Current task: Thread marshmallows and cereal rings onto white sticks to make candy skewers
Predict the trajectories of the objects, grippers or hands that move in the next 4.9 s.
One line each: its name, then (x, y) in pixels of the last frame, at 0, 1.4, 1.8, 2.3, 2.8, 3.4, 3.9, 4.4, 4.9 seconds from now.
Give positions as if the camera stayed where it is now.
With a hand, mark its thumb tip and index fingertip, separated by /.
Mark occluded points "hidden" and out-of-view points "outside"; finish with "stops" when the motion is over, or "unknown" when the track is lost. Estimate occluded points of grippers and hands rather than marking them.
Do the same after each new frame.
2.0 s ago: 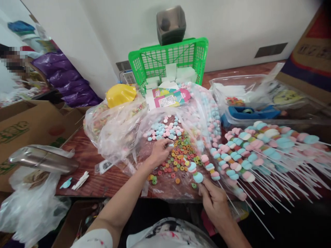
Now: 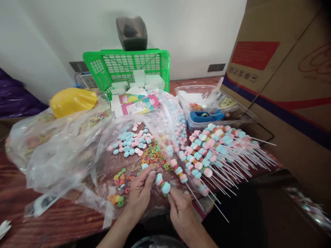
marshmallow and cereal skewer: (162, 183) (180, 177) (176, 178) (177, 177) (175, 179) (168, 183) (168, 185) (168, 186) (171, 183)
green cereal ring: hidden hidden hidden hidden hidden (154, 168) (150, 174) (158, 170) (165, 166)
left hand: (153, 174)/(157, 168) (151, 161)/(154, 157) (152, 160)/(154, 158) (155, 161)/(157, 163) (147, 161)/(152, 157) (150, 170)/(154, 167) (151, 174)/(149, 166) (150, 175)/(146, 167) (160, 173)/(152, 155)
right hand: (171, 195)/(163, 199) (185, 188)/(181, 191) (182, 189)/(178, 191) (182, 188)/(178, 188) (181, 190)/(177, 191) (176, 193)/(173, 199) (176, 195)/(171, 197) (177, 196)/(174, 204) (178, 193)/(171, 191)

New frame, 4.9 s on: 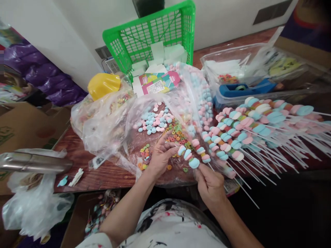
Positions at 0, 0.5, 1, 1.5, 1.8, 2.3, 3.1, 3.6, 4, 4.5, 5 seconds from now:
marshmallow and cereal skewer: (191, 158) (201, 155) (190, 160) (187, 162) (185, 160) (186, 166) (187, 160) (186, 160) (187, 160) (188, 161) (192, 157)
pale pink marshmallow: hidden hidden hidden hidden hidden hidden (158, 130) (161, 131) (170, 142) (174, 147) (176, 143)
green cereal ring: (185, 143) (192, 140) (177, 148) hidden hidden hidden hidden hidden hidden hidden hidden
left hand: (179, 148)/(172, 132) (175, 153)/(177, 151) (171, 149)/(169, 147) (173, 153)/(171, 149) (173, 152)/(173, 148) (181, 161)/(180, 159) (158, 129)/(158, 134) (162, 132)/(164, 132) (172, 144)/(171, 137) (173, 151)/(177, 146) (175, 145)/(178, 136)
right hand: (198, 169)/(191, 166) (203, 167)/(202, 177) (198, 169)/(192, 169) (195, 170)/(189, 171) (194, 172)/(187, 167) (192, 175)/(186, 176) (194, 169)/(188, 169) (194, 170)/(187, 168) (195, 170)/(188, 165) (198, 170)/(192, 173) (202, 169)/(193, 167)

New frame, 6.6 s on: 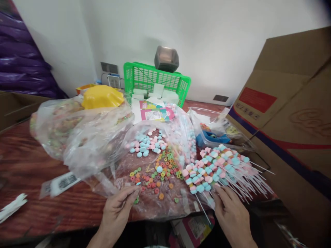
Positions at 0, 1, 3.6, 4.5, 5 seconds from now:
left hand: (137, 194)/(140, 189) (114, 198)/(123, 200) (141, 154)/(148, 152) (152, 162)/(154, 165) (162, 173)/(164, 172)
right hand: (214, 194)/(212, 186) (176, 193)/(171, 187) unknown

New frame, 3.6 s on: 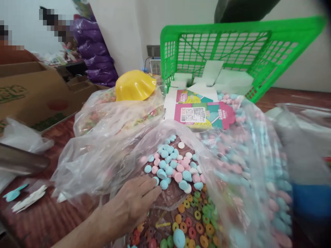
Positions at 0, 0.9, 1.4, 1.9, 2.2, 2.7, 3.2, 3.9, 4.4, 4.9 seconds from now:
blue marshmallow: (179, 238) (179, 238) outside outside outside outside outside outside outside outside
left hand: (149, 197)/(163, 195) (165, 226)/(169, 228) outside unknown

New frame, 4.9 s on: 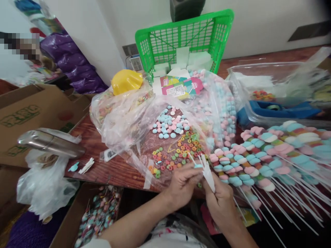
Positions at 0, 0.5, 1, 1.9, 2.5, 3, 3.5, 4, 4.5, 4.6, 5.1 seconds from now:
bunch of white sticks: (208, 176) (226, 179) (213, 173) (202, 174) (204, 174) (200, 182) (204, 186) (214, 175) (225, 176) (223, 175) (218, 174)
blue marshmallow: (203, 168) (210, 169) (201, 167) hidden hidden (200, 172) (201, 176) (203, 171) (210, 170) (208, 171) (206, 172)
blue marshmallow: (198, 166) (211, 166) (201, 163) (195, 167) (196, 168) (197, 169) (198, 172) (201, 167) (210, 166) (208, 167) (205, 168)
yellow cereal ring: hidden hidden hidden (185, 153) (191, 159) (190, 160) (189, 160) (198, 160) (208, 161) (206, 161) (202, 163)
left hand: (201, 174)/(213, 174) (179, 150)/(181, 151) (179, 147)/(182, 151) (187, 157)/(183, 150) (191, 161)/(190, 154) (186, 161)/(183, 152) (189, 161)/(187, 158) (166, 154)/(164, 152) (172, 155)/(175, 158) (172, 159)/(174, 163) (168, 164)/(171, 166)
right hand: (206, 180)/(201, 183) (209, 171)/(206, 179) (205, 173)/(204, 181) (208, 180)/(197, 172) (215, 182)/(205, 177) (215, 186)/(203, 178) (220, 190)/(206, 183) (207, 181)/(203, 183) (210, 177)/(211, 186) (210, 178)/(209, 186) (210, 180)/(207, 182)

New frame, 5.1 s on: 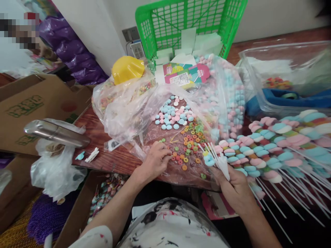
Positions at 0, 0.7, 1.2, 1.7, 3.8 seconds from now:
bunch of white sticks: (222, 165) (210, 168) (204, 174) (215, 180) hidden
blue marshmallow: (210, 163) (202, 167) (196, 173) (207, 179) hidden
blue marshmallow: (208, 159) (199, 163) (195, 169) (205, 175) hidden
yellow cereal ring: (206, 154) (198, 162) (193, 165) (204, 175) hidden
yellow cereal ring: hidden (186, 153) (181, 159) (190, 173) hidden
left hand: (171, 155)/(173, 156) (186, 154)/(189, 155) (181, 159)/(183, 156) (188, 167)/(190, 166) (172, 152)/(175, 153)
right hand: (213, 171)/(210, 172) (208, 173)/(201, 171) (205, 181)/(201, 183) (208, 188)/(204, 181) unknown

